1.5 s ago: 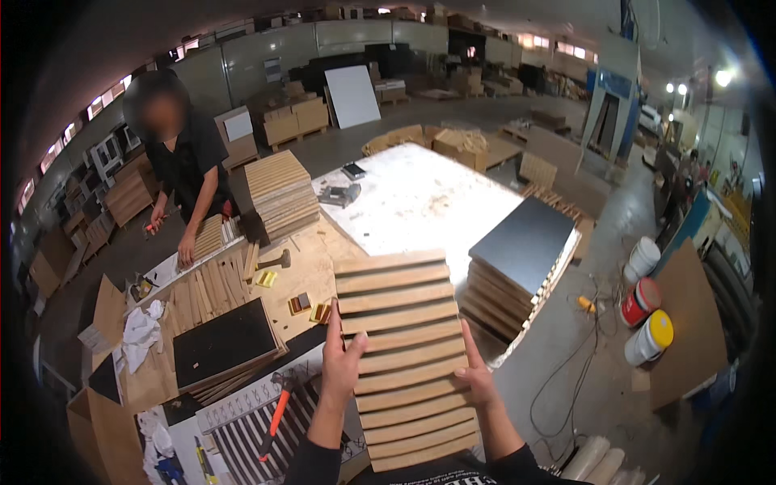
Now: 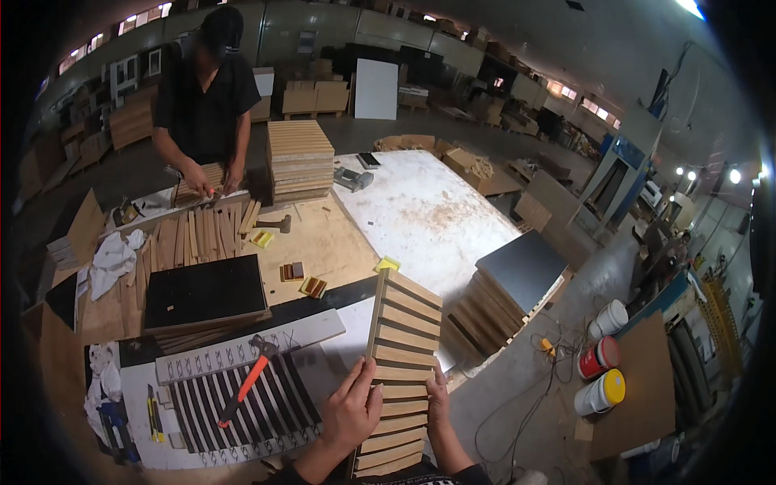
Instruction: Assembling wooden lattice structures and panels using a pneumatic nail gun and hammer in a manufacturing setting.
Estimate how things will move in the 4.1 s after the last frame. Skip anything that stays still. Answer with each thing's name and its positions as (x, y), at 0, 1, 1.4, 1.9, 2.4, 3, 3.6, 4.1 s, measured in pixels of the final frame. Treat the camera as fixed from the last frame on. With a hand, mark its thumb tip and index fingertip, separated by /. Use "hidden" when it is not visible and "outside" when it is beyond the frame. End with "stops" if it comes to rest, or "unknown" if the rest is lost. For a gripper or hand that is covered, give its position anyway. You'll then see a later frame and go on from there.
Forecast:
slatted wooden panel: (400, 373) (380, 361) (372, 367) (390, 371) (391, 401) (388, 410) (392, 388) (400, 385)
left hand: (380, 390)/(370, 362) (307, 366)/(307, 354) (301, 368)/(303, 356) (313, 372)/(312, 359) (332, 409)/(332, 392) (323, 462)/(317, 435) (341, 434)/(335, 428) (341, 427)/(332, 403)
right hand: (427, 380)/(432, 360) (415, 355)/(411, 339) (401, 346)/(399, 348) (412, 356)/(407, 345) (409, 405)/(414, 393) (415, 460)/(420, 433) (433, 438)/(429, 430) (408, 430)/(406, 416)

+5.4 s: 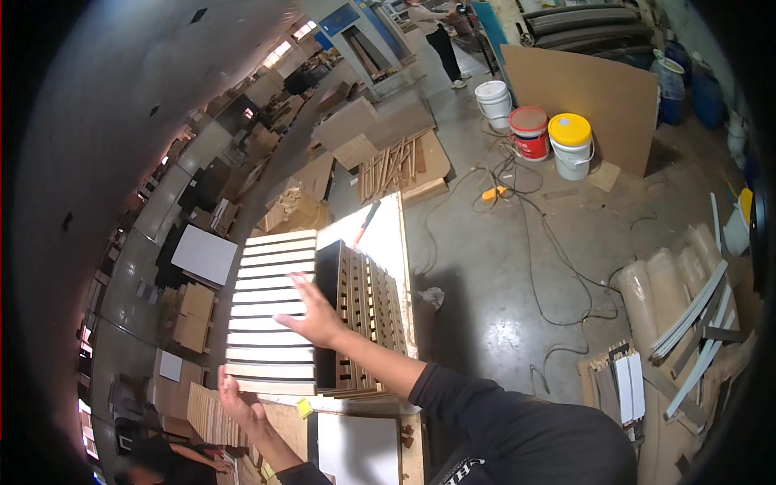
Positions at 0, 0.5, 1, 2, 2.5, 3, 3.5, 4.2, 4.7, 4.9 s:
slatted wooden panel: (274, 313) (308, 320) (295, 323) (260, 430) stops
left hand: (231, 378)/(224, 364) (269, 376)/(275, 369) (284, 384)/(276, 376) outside unknown
right hand: (275, 319)/(297, 270) (320, 316)/(340, 281) (331, 316)/(337, 283) outside outside outside unknown

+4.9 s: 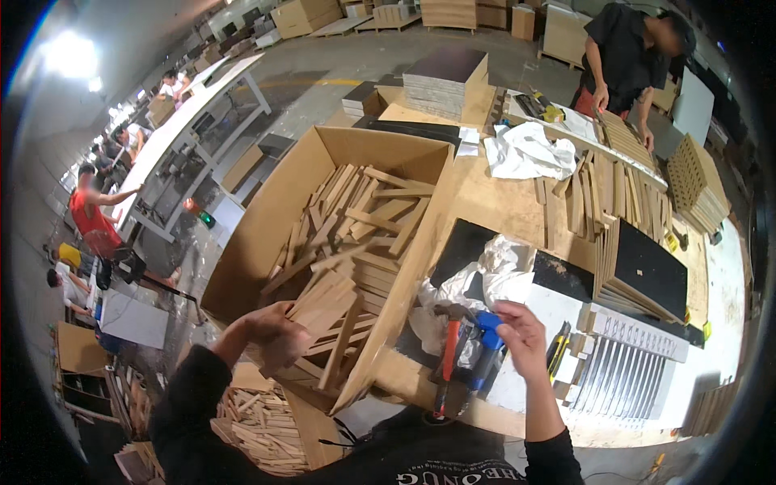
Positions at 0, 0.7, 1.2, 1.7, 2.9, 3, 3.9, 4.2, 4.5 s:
bundle of wooden strips: (309, 318) (404, 264) (514, 335) (517, 379) (652, 406) (655, 409) (666, 409) stops
wooden strip: hidden hidden hidden (320, 268) (616, 369) (618, 370) (600, 368) stops
wooden strip: hidden hidden hidden (342, 267) (622, 377) (623, 376) (623, 401) (627, 401) (621, 385)
left hand: (305, 336)/(312, 321) (324, 269)/(330, 263) (337, 326)/(341, 301) (334, 314)/(321, 271) (619, 394)/(622, 380) (617, 389)/(618, 379) (605, 387)/(606, 378) (620, 401)/(623, 390) (616, 408)/(616, 395)
right hand: (497, 330)/(499, 309) (409, 261)/(390, 255) (524, 340)/(508, 300) (535, 384)/(512, 354) (661, 410)/(651, 387) (665, 414)/(655, 390) (675, 416)/(661, 393) stops

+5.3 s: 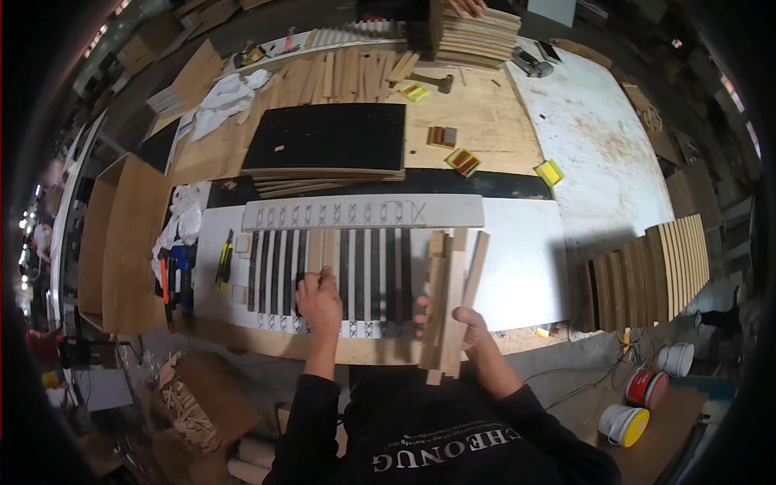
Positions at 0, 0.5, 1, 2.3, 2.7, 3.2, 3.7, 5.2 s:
bundle of wooden strips: (450, 303) (434, 289) (438, 299) (417, 297) (435, 272) (461, 304) (425, 302) (456, 303)
left hand: (331, 281)/(329, 271) (423, 331)/(418, 298) (346, 310)/(334, 291) (336, 271)/(332, 258) (401, 309)/(403, 288) (356, 312)/(345, 297) (345, 294)/(336, 284) (374, 290)/(372, 271)
right hand: (460, 312)/(426, 290) (429, 303)/(409, 284) (440, 308)/(414, 286) (410, 300)/(389, 295) (424, 292)/(408, 287) (461, 308)/(446, 291) (418, 299)/(399, 290) (454, 309)/(442, 285)

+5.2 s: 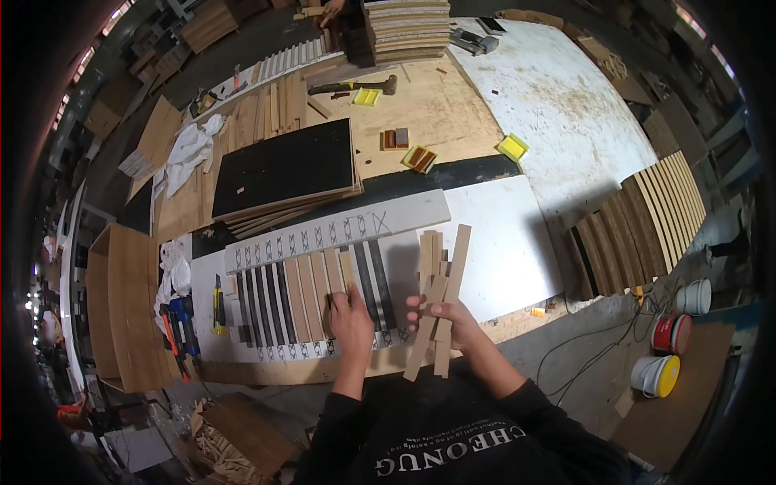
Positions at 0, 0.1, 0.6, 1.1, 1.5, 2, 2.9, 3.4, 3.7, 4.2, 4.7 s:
bundle of wooden strips: (436, 302) (437, 301) (437, 300) (430, 298) (419, 280) (416, 285) (440, 298) (434, 294) (427, 292) (443, 292) (446, 293)
wooden strip: hidden hidden hidden hidden hidden hidden hidden hidden (394, 288) (390, 289) (376, 269)
left hand: (359, 303)/(353, 286) (357, 297)/(350, 280) (359, 305)/(347, 285) (357, 294)/(348, 278) (402, 320)/(398, 310) (347, 322)/(339, 307) (373, 292)/(366, 282) (417, 322)/(402, 295) (400, 322)/(384, 292) (397, 318)/(385, 297) (386, 298)/(376, 277)
right hand: (434, 308)/(420, 286) (433, 308)/(419, 291) (435, 306)/(420, 288) (426, 307)/(401, 299) (410, 299)/(396, 283) (399, 296)/(391, 293) (428, 310)/(421, 294) (426, 310)/(416, 296) (413, 305)/(408, 297) (431, 300)/(425, 284) (433, 303)/(426, 285)

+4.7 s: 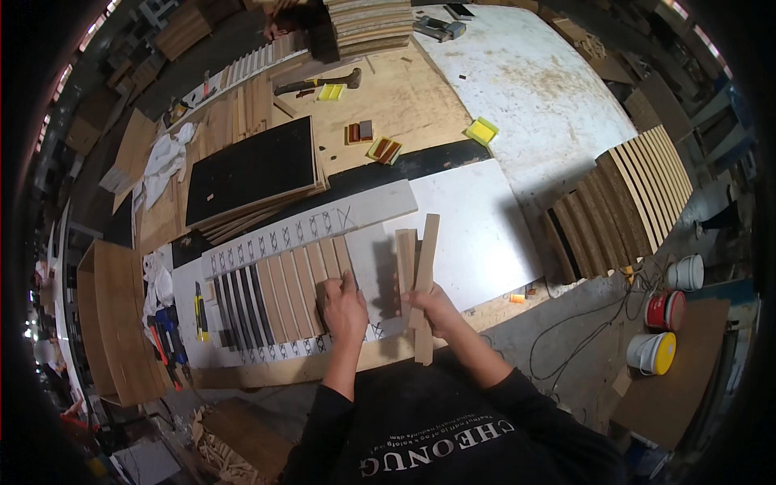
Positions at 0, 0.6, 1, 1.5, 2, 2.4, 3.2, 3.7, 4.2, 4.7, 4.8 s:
bundle of wooden strips: (417, 285) (416, 288) (404, 302) (368, 318) (345, 330) (327, 334) (323, 353) (317, 338) (323, 336) (319, 343) (316, 346)
wooden strip: hidden hidden hidden hidden hidden hidden hidden hidden (252, 321) (252, 309) (251, 303)
left hand: (358, 293)/(346, 273) (386, 309)/(379, 297) (280, 330)/(271, 318) (278, 318)/(271, 304) (278, 309)/(268, 295) (324, 363)/(310, 340) (277, 341)/(267, 326) (293, 353)/(287, 342) (254, 339)/(251, 332) (260, 329)/(252, 317) (257, 321)/(250, 310)
right hand: (403, 297)/(397, 278) (402, 296)/(390, 278) (391, 311)/(380, 292) (357, 319)/(351, 309) (340, 324)/(330, 318) (314, 331)/(316, 330) (310, 334)/(310, 332) (305, 340)/(305, 323) (310, 333)/(310, 315) (313, 336)/(308, 323) (313, 338)/(303, 328)

